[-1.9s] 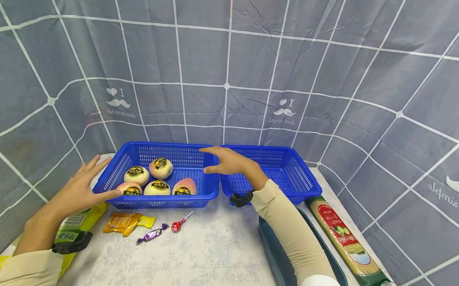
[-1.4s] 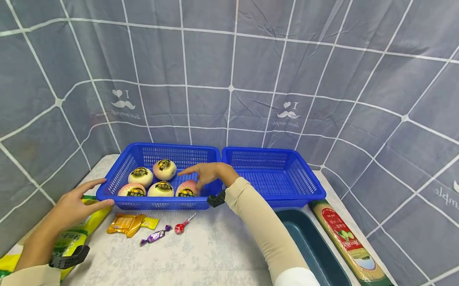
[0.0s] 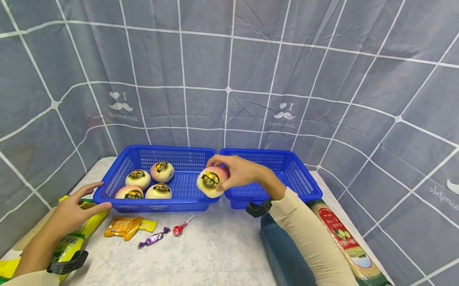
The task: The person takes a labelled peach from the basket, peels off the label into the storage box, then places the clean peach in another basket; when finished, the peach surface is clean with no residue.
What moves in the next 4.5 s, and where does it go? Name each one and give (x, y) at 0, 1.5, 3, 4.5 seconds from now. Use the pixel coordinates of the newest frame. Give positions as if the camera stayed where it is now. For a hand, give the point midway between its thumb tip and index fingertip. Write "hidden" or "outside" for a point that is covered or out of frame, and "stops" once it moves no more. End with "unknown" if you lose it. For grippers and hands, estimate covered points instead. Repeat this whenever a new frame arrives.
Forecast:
pink and yellow peach: (212, 181) (225, 244) stops
black and yellow fruit label: (210, 180) (228, 238) (249, 230) (273, 237)
left hand: (103, 193) (154, 202) (222, 242) (221, 242)
right hand: (208, 181) (225, 234) (253, 225) (269, 223)

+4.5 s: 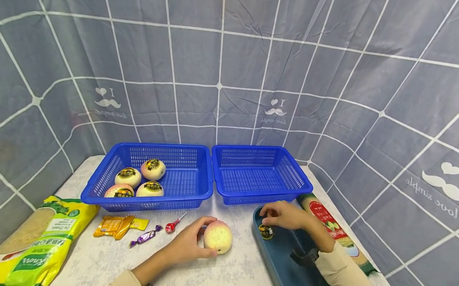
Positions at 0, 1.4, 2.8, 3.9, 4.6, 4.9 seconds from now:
pink and yellow peach: (218, 238) (245, 153) (245, 183) (241, 186) stops
left hand: (215, 238) (241, 153) (240, 183) (124, 175) (95, 193) (95, 193)
right hand: (262, 218) (303, 186) (302, 186) (296, 172) (155, 176) (148, 191)

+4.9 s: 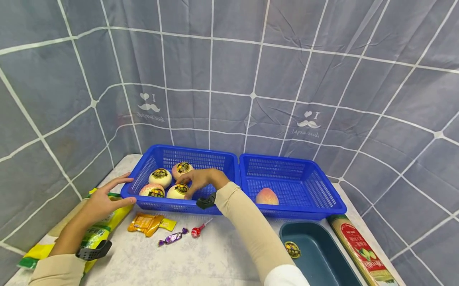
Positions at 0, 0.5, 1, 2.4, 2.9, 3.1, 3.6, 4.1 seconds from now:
pink and yellow peach: (179, 192) (176, 192) (200, 172) (246, 246) (246, 246) (247, 247) stops
black and yellow fruit label: (181, 188) (179, 189) (203, 165) (245, 242) (243, 242) (244, 243) (253, 245) (253, 246)
left hand: (131, 190) (131, 190) (131, 189) (132, 186) (170, 203) (209, 235) (240, 244) (246, 247)
right hand: (177, 193) (175, 193) (199, 171) (242, 244) (243, 239) (243, 236) (253, 240) (255, 241)

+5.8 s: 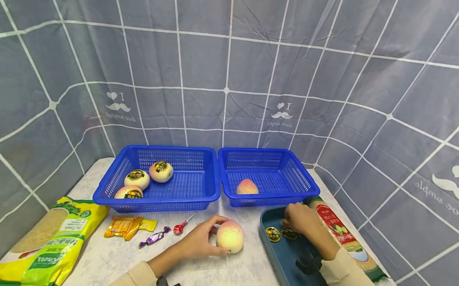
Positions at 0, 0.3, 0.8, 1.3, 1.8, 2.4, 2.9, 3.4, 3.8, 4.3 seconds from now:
pink and yellow peach: (230, 237) (230, 236) (243, 211) (252, 155) (246, 168) (246, 172) (242, 175) stops
left hand: (227, 236) (227, 237) (240, 209) (251, 153) (245, 168) (243, 172) (241, 169) (175, 168) (104, 190) (104, 194)

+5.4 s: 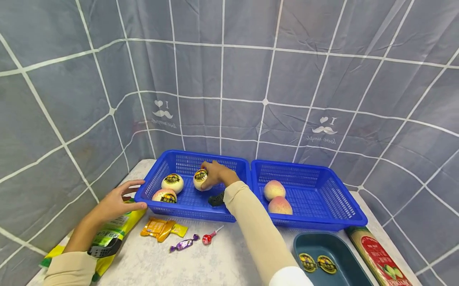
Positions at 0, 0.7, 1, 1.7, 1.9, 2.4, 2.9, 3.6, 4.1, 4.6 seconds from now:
pink and yellow peach: (204, 180) (240, 224) (253, 248) (252, 250) (252, 250) (252, 251) (251, 249) (251, 249) (252, 250) (291, 201)
black and yellow fruit label: (201, 175) (243, 220) (254, 242) (252, 244) (252, 244) (252, 247) (298, 248) (317, 282) stops
left hand: (143, 193) (142, 193) (141, 193) (195, 214) (234, 242) (250, 250) (249, 248) (249, 247) (250, 248) (287, 201)
right hand: (199, 179) (234, 224) (246, 249) (250, 240) (254, 236) (256, 242) (300, 243) (315, 276) (325, 241) (356, 210)

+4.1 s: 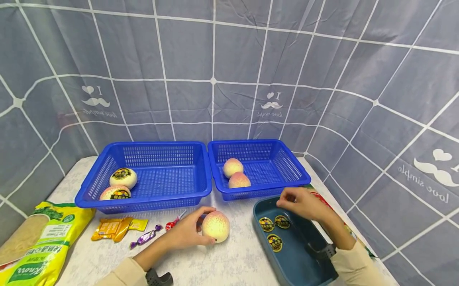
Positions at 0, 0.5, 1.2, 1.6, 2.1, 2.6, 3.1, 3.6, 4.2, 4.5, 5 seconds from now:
pink and yellow peach: (216, 227) (246, 175) (266, 175) (262, 179) (257, 182) stops
pink and yellow peach: (123, 179) (123, 179) (123, 179) (123, 179) (123, 179) (123, 179) (123, 179) (123, 179) (124, 180) (130, 180) (149, 162)
left hand: (214, 226) (243, 176) (263, 174) (259, 180) (253, 159) (122, 184) (90, 197) stops
right hand: (279, 205) (302, 175) (301, 177) (301, 177) (302, 177) (296, 164) (195, 149) (135, 167) (121, 181) (127, 181) (144, 164)

